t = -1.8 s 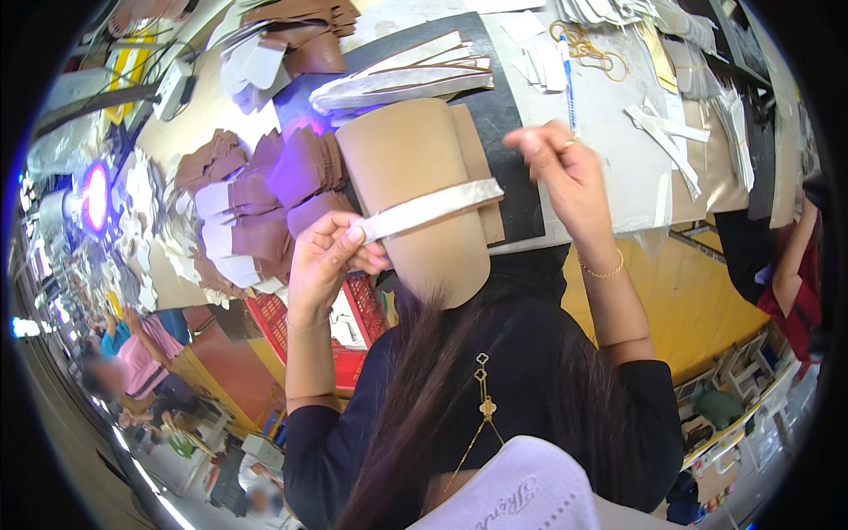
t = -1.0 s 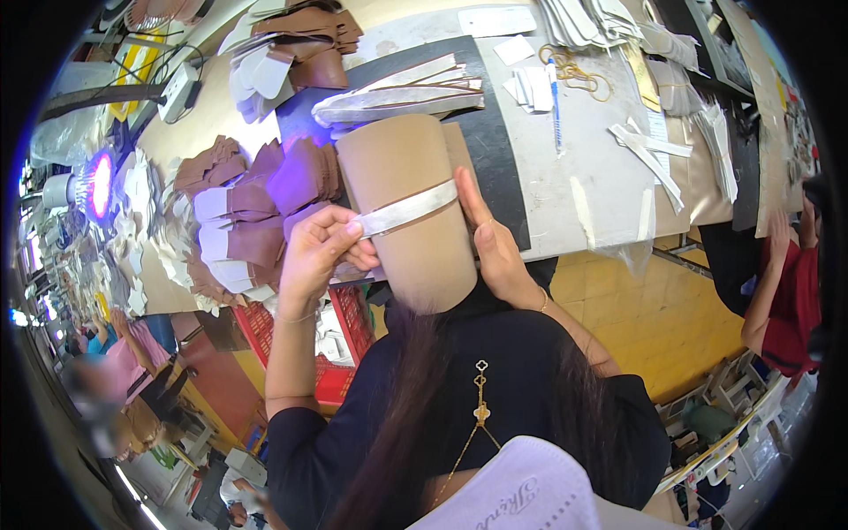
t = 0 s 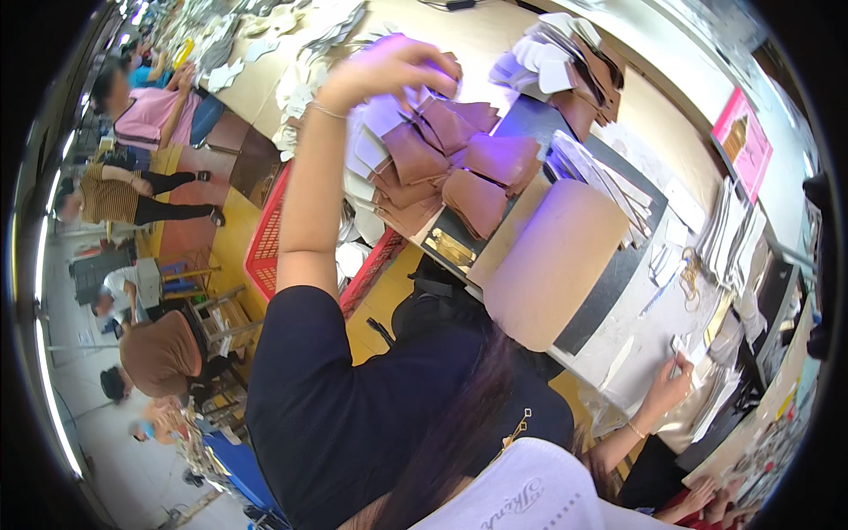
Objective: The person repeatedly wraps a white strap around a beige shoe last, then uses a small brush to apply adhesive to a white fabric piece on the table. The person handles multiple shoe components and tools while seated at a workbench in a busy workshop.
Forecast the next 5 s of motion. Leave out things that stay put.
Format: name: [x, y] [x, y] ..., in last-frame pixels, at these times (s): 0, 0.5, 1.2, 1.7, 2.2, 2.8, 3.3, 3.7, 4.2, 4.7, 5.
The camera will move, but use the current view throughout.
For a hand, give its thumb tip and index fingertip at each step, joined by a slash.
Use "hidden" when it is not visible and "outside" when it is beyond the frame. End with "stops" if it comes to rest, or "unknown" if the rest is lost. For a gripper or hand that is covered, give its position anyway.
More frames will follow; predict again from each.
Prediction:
brown leather strap with white tab: hidden hidden hidden [329, 52] [583, 295] [570, 291] [566, 295] [567, 285] [560, 284] [529, 276] [532, 282]
white lining strip: [682, 351] [694, 352] [678, 351] [678, 351] [675, 347] [562, 288] [560, 287] [559, 290] [553, 289] [534, 287] [527, 288]
left hand: [444, 84]/[451, 78] [309, 91]/[299, 95] [285, 91]/[282, 97] [280, 75]/[292, 75] [545, 270]/[538, 271] [534, 239]/[530, 270] [539, 262]/[532, 273] [520, 252]/[517, 267] [511, 250]/[510, 262] [481, 239]/[481, 249] [485, 243]/[484, 252]
right hand: [674, 360]/[680, 358] [686, 357]/[711, 351] [689, 343]/[691, 337] [698, 340]/[698, 325] [672, 356]/[678, 346] [567, 287]/[574, 292] [566, 289]/[574, 294] [571, 292]/[579, 293] [566, 291]/[584, 296] [583, 302]/[587, 304] [571, 293]/[576, 290]

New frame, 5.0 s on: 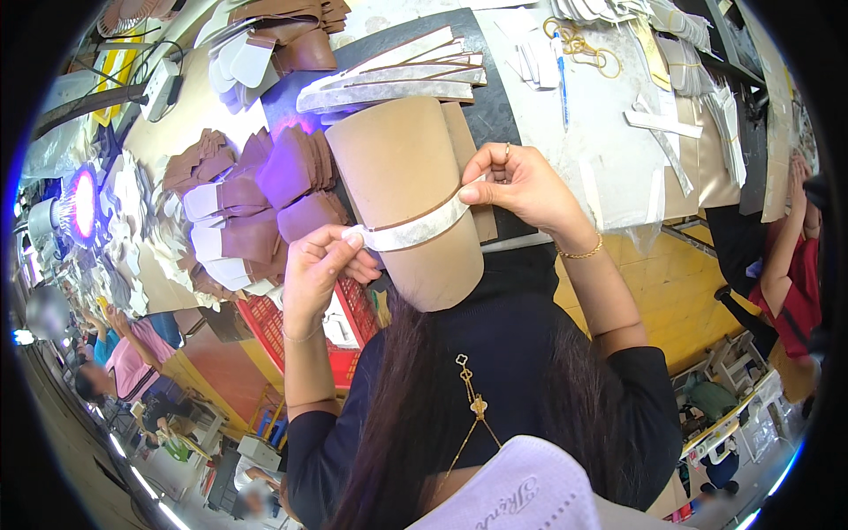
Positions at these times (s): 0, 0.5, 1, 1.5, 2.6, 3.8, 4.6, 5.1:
brown leather strap with white tab: [419, 221] [422, 222] [441, 190] [404, 206] hidden hidden hidden hidden
white lining strip: [420, 231] [423, 230] [452, 191] [407, 215] hidden hidden hidden hidden
brown leather strap with white tab: hidden hidden hidden hidden hidden [212, 182] [438, 222] [435, 228]
white lining strip: hidden hidden hidden hidden [616, 129] [613, 135] [434, 225] [424, 224]
left hand: [352, 235]/[363, 238] [357, 231]/[369, 236] [352, 229]/[367, 231] [335, 228]/[344, 227] [179, 195]/[186, 197] [178, 237]/[170, 236] [350, 202]/[388, 224] [366, 214]/[392, 227]
right hand: [458, 196]/[466, 182] [461, 172]/[473, 178] [410, 318]/[372, 245] [496, 177]/[486, 135] [613, 138]/[619, 142] [616, 132]/[608, 115] [439, 224]/[456, 219] [427, 220]/[449, 215]

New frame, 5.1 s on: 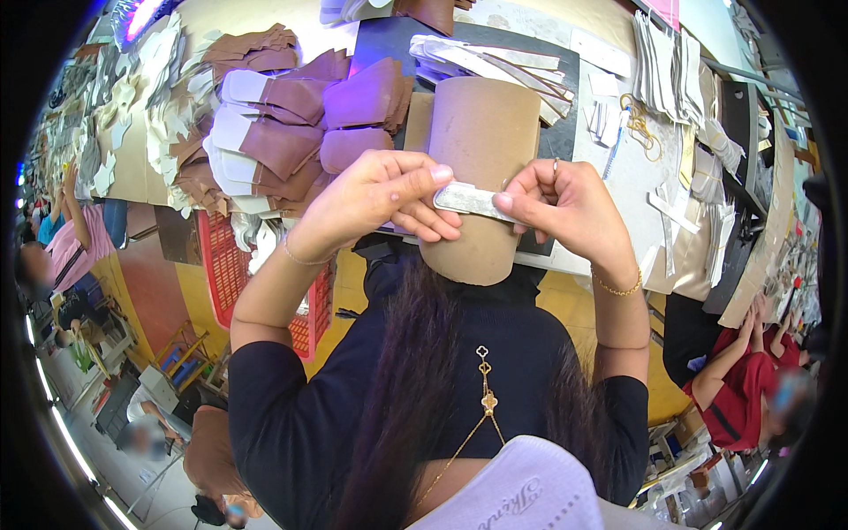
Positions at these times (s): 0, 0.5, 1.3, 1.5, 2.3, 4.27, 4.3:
brown leather strap with white tab: [498, 209] [491, 215] [468, 197] [464, 199] [460, 212] hidden hidden
white lining strip: [488, 203] [485, 204] [472, 208] [466, 209] [462, 208] hidden hidden
left hand: [448, 168]/[450, 194] [437, 181]/[437, 190] [394, 181]/[399, 189] [401, 183]/[402, 190] [401, 178]/[404, 186] [240, 37]/[242, 44] [208, 39]/[211, 47]
right hand: [494, 199]/[507, 206] [495, 206]/[512, 208] [537, 216]/[546, 226] [526, 209]/[533, 221] [528, 195]/[516, 206] [672, 220]/[674, 215] [674, 222]/[677, 218]

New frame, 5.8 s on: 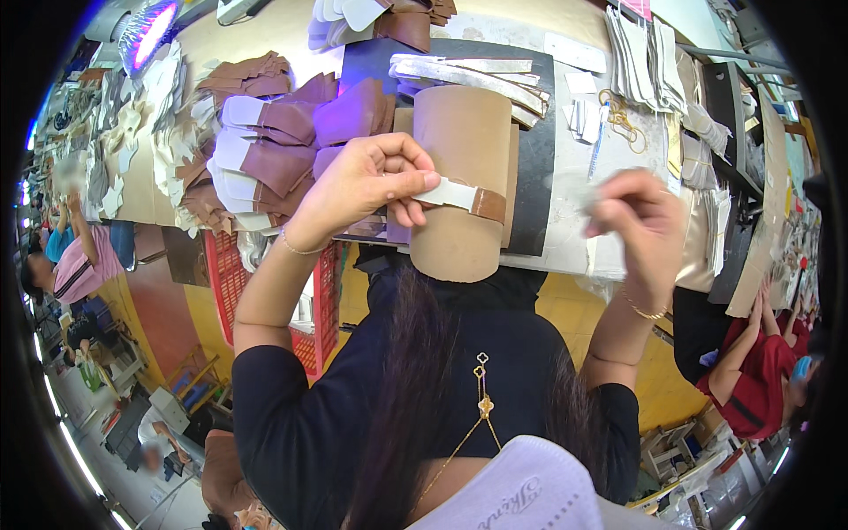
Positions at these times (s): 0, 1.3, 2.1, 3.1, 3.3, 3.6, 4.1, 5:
brown leather strap with white tab: [482, 203] [482, 211] [454, 207] [446, 218] [427, 194] [486, 182] [451, 190] hidden
white lining strip: [596, 208] [470, 190] [471, 204] [456, 210] [437, 189] [507, 177] [476, 182] hidden
white lining strip: hidden [662, 220] [662, 220] [662, 220] [662, 220] [662, 220] [662, 220] [654, 201]
left hand: [433, 171]/[428, 177] [422, 181]/[427, 195] [377, 194]/[387, 201] [379, 188]/[391, 196] [381, 183]/[393, 191] [391, 182]/[402, 191] [384, 176]/[393, 187] [335, 89]/[328, 80]
right hand: [596, 201]/[597, 195] [486, 204]/[498, 201] [517, 216]/[527, 227] [531, 188]/[510, 204] [453, 236]/[471, 170] [438, 261]/[438, 189] [515, 208]/[527, 166] [652, 200]/[656, 197]

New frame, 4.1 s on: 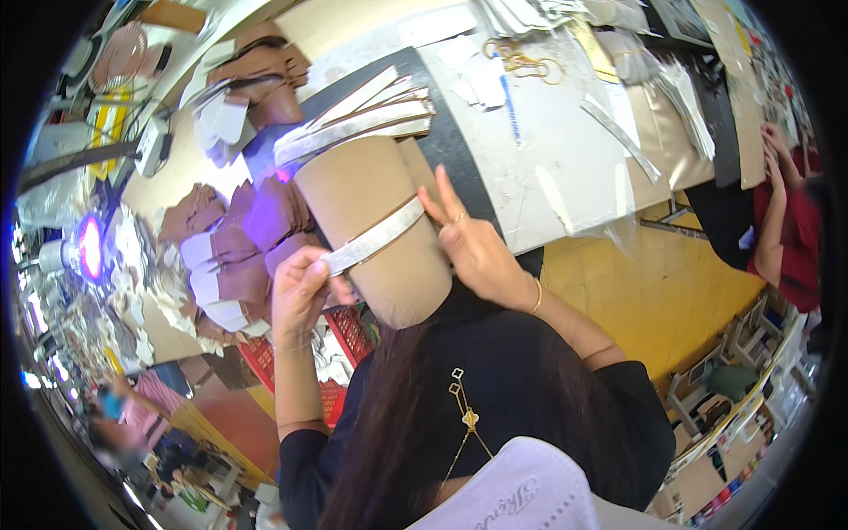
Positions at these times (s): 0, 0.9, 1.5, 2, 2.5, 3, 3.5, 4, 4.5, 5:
brown leather strap with white tab: hidden hidden hidden hidden [395, 222] [397, 242] [387, 248] [391, 249] [392, 236] [394, 233]
white lining strip: [623, 138] [606, 120] [636, 160] [624, 115] [595, 133] [362, 251] [364, 254] [368, 252] [377, 252] [385, 252]
left hand: [317, 259]/[332, 260] [245, 205]/[239, 197] [170, 198]/[158, 207] [182, 175]/[176, 181] [306, 251]/[311, 237] [297, 238]/[353, 245] [310, 238]/[358, 250] [339, 253]/[361, 254] [340, 255]/[356, 260] [325, 271]/[341, 270]
right hand: [442, 225]/[445, 169] [605, 118]/[608, 113] [622, 157]/[632, 149] [626, 142]/[633, 137] [595, 120]/[589, 107] [378, 231]/[392, 224] [369, 239]/[396, 233] [381, 244]/[397, 235] [390, 243]/[415, 232] [429, 230]/[454, 226]

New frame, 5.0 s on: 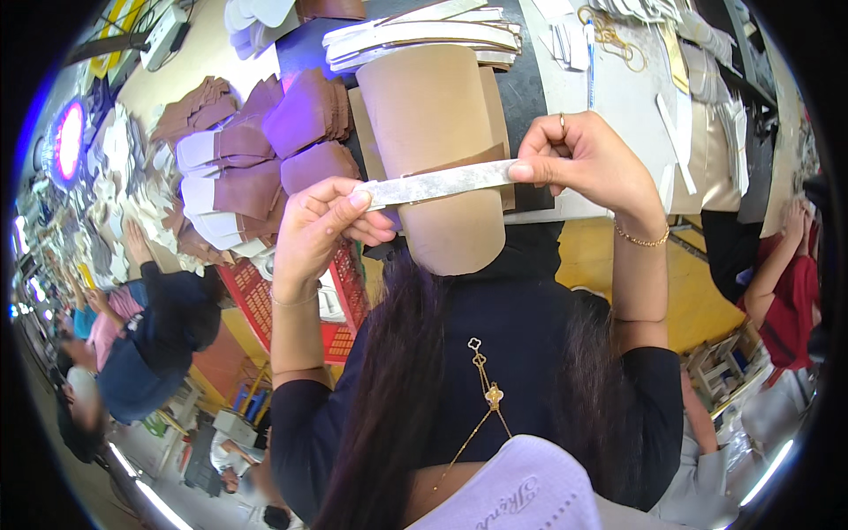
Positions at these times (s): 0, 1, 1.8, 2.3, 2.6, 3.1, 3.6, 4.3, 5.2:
brown leather strap with white tab: [448, 164] [431, 171] [429, 170] [472, 143] [428, 164] [424, 153] [403, 25] hidden hidden
white lining strip: [443, 183] [434, 183] [426, 177] [479, 147] [426, 171] [424, 148] [401, 23] hidden hidden
white lining strip: [676, 143] [676, 143] [676, 143] [676, 143] [676, 143] [676, 143] [669, 127] hidden [670, 121]
left hand: [357, 191]/[374, 193] [359, 192]/[374, 196] [356, 190]/[371, 189] [355, 182]/[370, 181] [359, 177]/[374, 179] [328, 160]/[349, 155] [339, 40]/[329, 51] [165, 106]/[161, 111] [124, 189]/[118, 186]
right hand: [504, 170]/[522, 174] [484, 155]/[497, 165] [486, 148]/[479, 155] [404, 274]/[371, 195] [502, 228]/[473, 129] [568, 130]/[569, 95] [669, 128]/[675, 119] [690, 125]/[694, 127] [671, 107]/[679, 89]

